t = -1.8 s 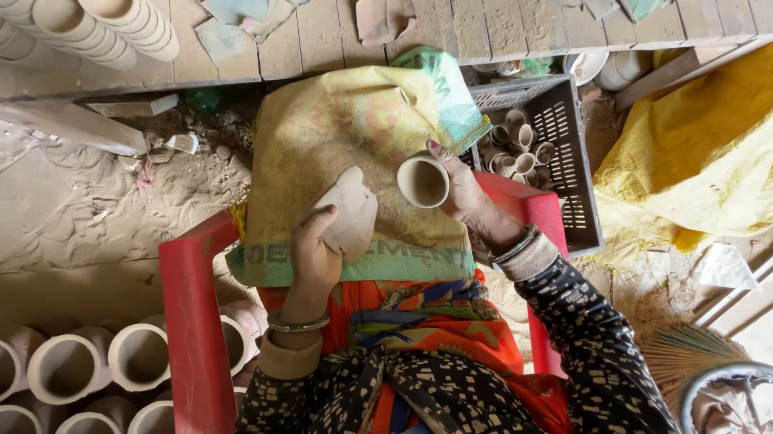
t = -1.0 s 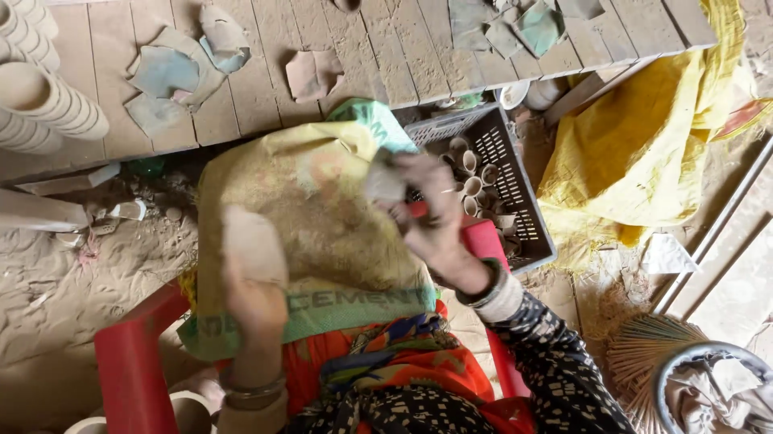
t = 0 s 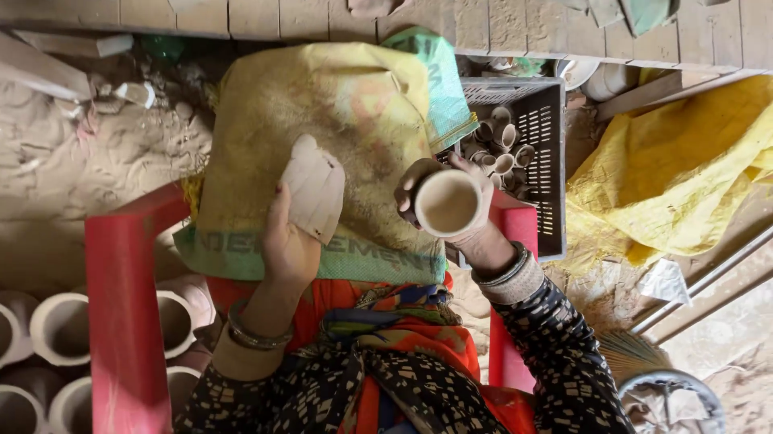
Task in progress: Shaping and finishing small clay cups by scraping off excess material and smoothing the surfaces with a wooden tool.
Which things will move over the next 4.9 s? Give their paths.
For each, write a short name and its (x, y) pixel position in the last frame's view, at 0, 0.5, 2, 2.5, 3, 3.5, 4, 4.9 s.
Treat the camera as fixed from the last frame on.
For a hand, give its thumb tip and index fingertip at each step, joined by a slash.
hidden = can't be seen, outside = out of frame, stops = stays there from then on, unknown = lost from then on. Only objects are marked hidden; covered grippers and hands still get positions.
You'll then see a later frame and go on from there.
small ribbed clay cup: (447, 203) (440, 199) (442, 186) (444, 175) (445, 177) (444, 175) (434, 177) (446, 174)
worn beige sandpaper piece: (313, 188) (334, 194) (376, 208) (369, 197) (373, 188) (377, 196) (370, 190) (374, 183)
left hand: (276, 188)/(302, 160) (320, 196)/(329, 167) (418, 230)/(434, 198) (424, 225)/(435, 194) (432, 215)/(439, 191) (419, 223)/(439, 197) (419, 218)/(435, 196) (400, 207)/(424, 184)
right hand: (459, 152)/(409, 186) (466, 157)/(417, 180) (486, 144)/(439, 154) (492, 135)/(460, 130) (490, 138)/(452, 141) (482, 139)/(443, 147) (435, 157)/(438, 146) (475, 129)/(446, 141)

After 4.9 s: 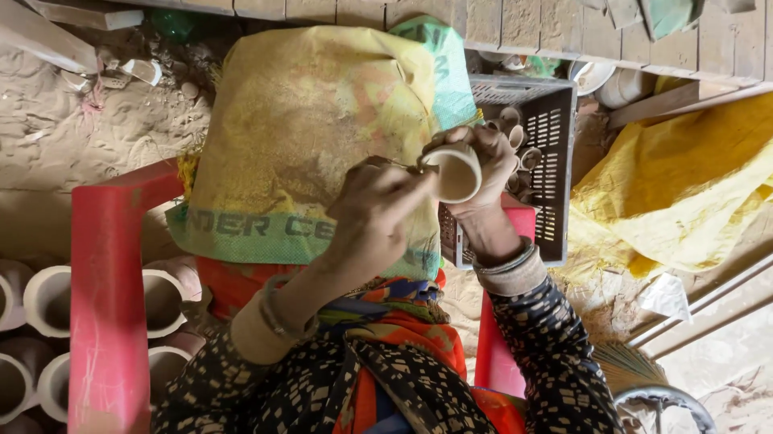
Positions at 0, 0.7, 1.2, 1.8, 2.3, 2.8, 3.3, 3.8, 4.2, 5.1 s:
small ribbed clay cup: (451, 172) (449, 179) (440, 170) (442, 168) (438, 168) (453, 176) (486, 170) (399, 216) (466, 191) (465, 130)
worn beige sandpaper piece: (377, 176) (372, 188) (370, 170) (375, 164) (370, 166) (357, 172) (346, 170) (413, 156) (362, 174) (357, 179)
left hand: (402, 203)/(428, 181) (402, 220)/(418, 189) (416, 208)/(418, 182) (423, 194)/(414, 180) (421, 194)/(418, 177) (353, 195)/(370, 153) (337, 165)/(346, 138) (360, 163)/(386, 164) (322, 157)/(347, 138) (320, 160)/(335, 145)
right hand: (484, 128)/(454, 138) (482, 127)/(449, 145) (474, 127)/(441, 142) (475, 123)/(451, 132) (469, 124)/(443, 135) (470, 124)/(452, 143) (530, 135)/(485, 142) (416, 215)/(409, 209) (502, 128)/(478, 147) (495, 110)/(449, 107)

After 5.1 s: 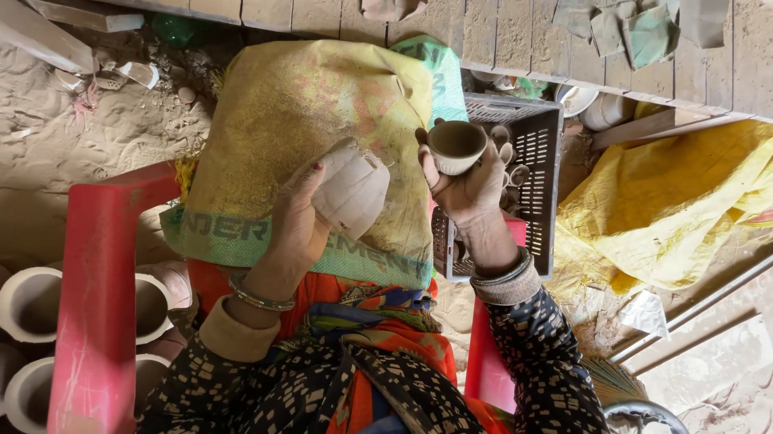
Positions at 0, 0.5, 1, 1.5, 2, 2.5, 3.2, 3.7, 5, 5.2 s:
small ribbed clay cup: (457, 146) (436, 142) (393, 162) (397, 152) (406, 147) (374, 174) (402, 171) stops
worn beige sandpaper piece: (351, 187) (352, 189) (333, 171) (334, 169) (335, 172) (342, 146) (337, 163) (348, 189) (333, 133) (319, 135)
left hand: (316, 167)/(331, 154) (318, 167)/(334, 155) (311, 162)/(326, 147) (313, 164)/(332, 144) (303, 165)/(319, 143) (325, 177)/(342, 147) (365, 216)/(368, 177) (354, 214)/(339, 159) (329, 149)/(348, 101) (308, 161)/(327, 106)
right hand: (485, 129)/(442, 123) (470, 124)/(428, 113) (431, 146)/(390, 139) (423, 149)/(388, 148) (437, 155)/(398, 140) (379, 203)/(374, 180) (401, 203)/(400, 191) (403, 204)/(403, 179) (411, 208)/(417, 193) (417, 205)/(406, 171)

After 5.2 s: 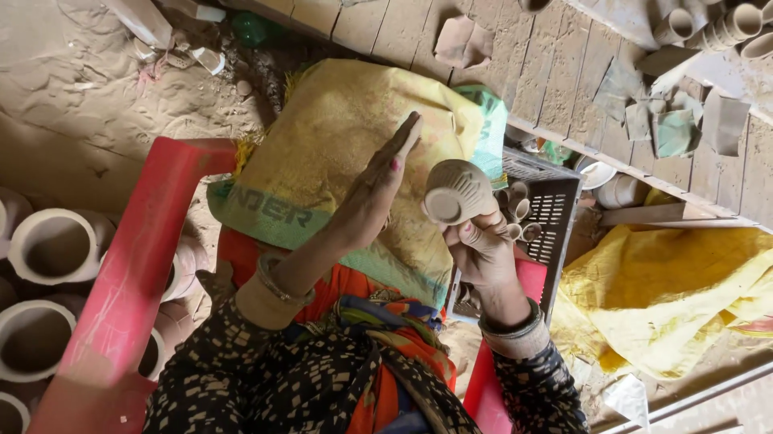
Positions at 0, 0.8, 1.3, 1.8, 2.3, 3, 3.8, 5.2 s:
small ribbed clay cup: (457, 193) (464, 188) (474, 185) (453, 187) (452, 191) (467, 179) (464, 193) (444, 183)
worn beige sandpaper piece: (406, 142) (411, 172) (421, 194) (421, 178) (419, 174) (410, 182) (415, 176) (421, 197)
left hand: (396, 161)/(415, 121) (455, 216)/(455, 159) (463, 223)/(457, 174) (422, 188)/(432, 152) (420, 195)/(427, 149) (456, 228)/(461, 186) (449, 215)/(454, 176) (433, 237)/(439, 191)
right hand: (466, 226)/(463, 195) (466, 212)/(466, 189) (470, 206)/(475, 190) (457, 211)/(459, 189) (466, 210)/(462, 185) (472, 203)/(471, 178) (460, 214)/(467, 207) (442, 206)/(443, 191)

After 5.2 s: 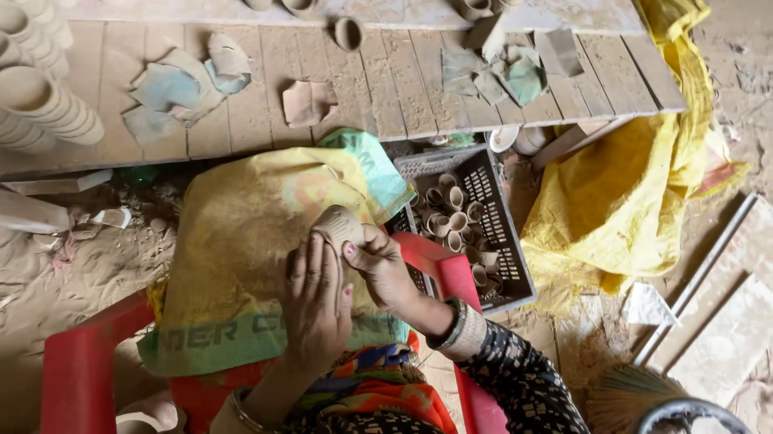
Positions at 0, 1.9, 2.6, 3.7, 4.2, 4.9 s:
small ribbed clay cup: (338, 230) (293, 262) (315, 308) (351, 254) (326, 270) (353, 259)
worn beige sandpaper piece: (316, 258) hidden (275, 261) (294, 257) (298, 270) (294, 274)
left hand: (348, 283)/(328, 244) (241, 302)/(277, 282) (231, 260)/(280, 236) (281, 283)/(291, 242) (309, 282)/(285, 239) (257, 275)/(290, 236)
right hand: (347, 250)/(342, 237) (289, 300)/(286, 273) (335, 315)/(329, 304) (382, 242)/(369, 242) (338, 287)/(334, 281) (367, 286)/(365, 270)

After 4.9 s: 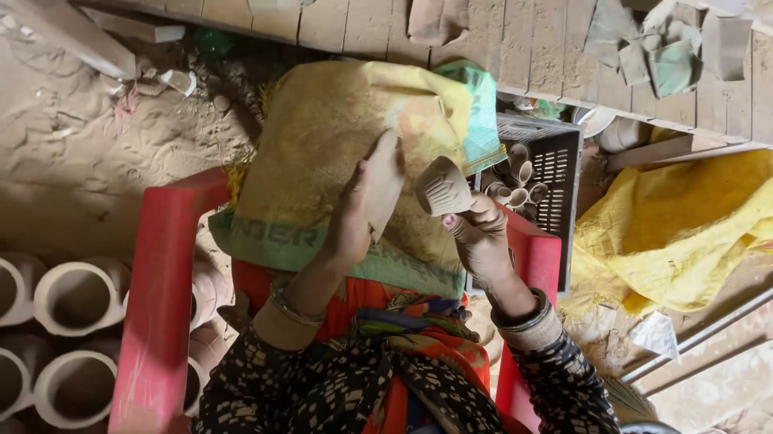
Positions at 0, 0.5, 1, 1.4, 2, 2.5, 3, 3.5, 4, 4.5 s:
small ribbed clay cup: (442, 187) (434, 194) (431, 201) (430, 203) (454, 210) (436, 195) (434, 208) (426, 196) (404, 217) (445, 208)
worn beige sandpaper piece: (383, 181) (401, 161) (409, 172) (411, 167) (391, 159) (375, 153) (413, 179) (393, 157) (394, 210) hidden
left hand: (357, 168)/(384, 139) (381, 179)/(412, 138) (394, 186)/(420, 150) (400, 185)/(420, 146) (440, 212)/(435, 164) (379, 178)/(387, 137) (422, 207)/(424, 159) (376, 175)/(403, 137) (390, 182)/(419, 161) (439, 210)/(438, 160)
right hand: (446, 219)/(451, 203) (439, 226)/(442, 206) (440, 227)/(441, 201) (430, 235)/(431, 210) (439, 220)/(438, 199) (442, 228)/(446, 202) (426, 234)/(422, 220) (434, 228)/(435, 211) (414, 239)/(412, 227) (431, 223)/(426, 206)

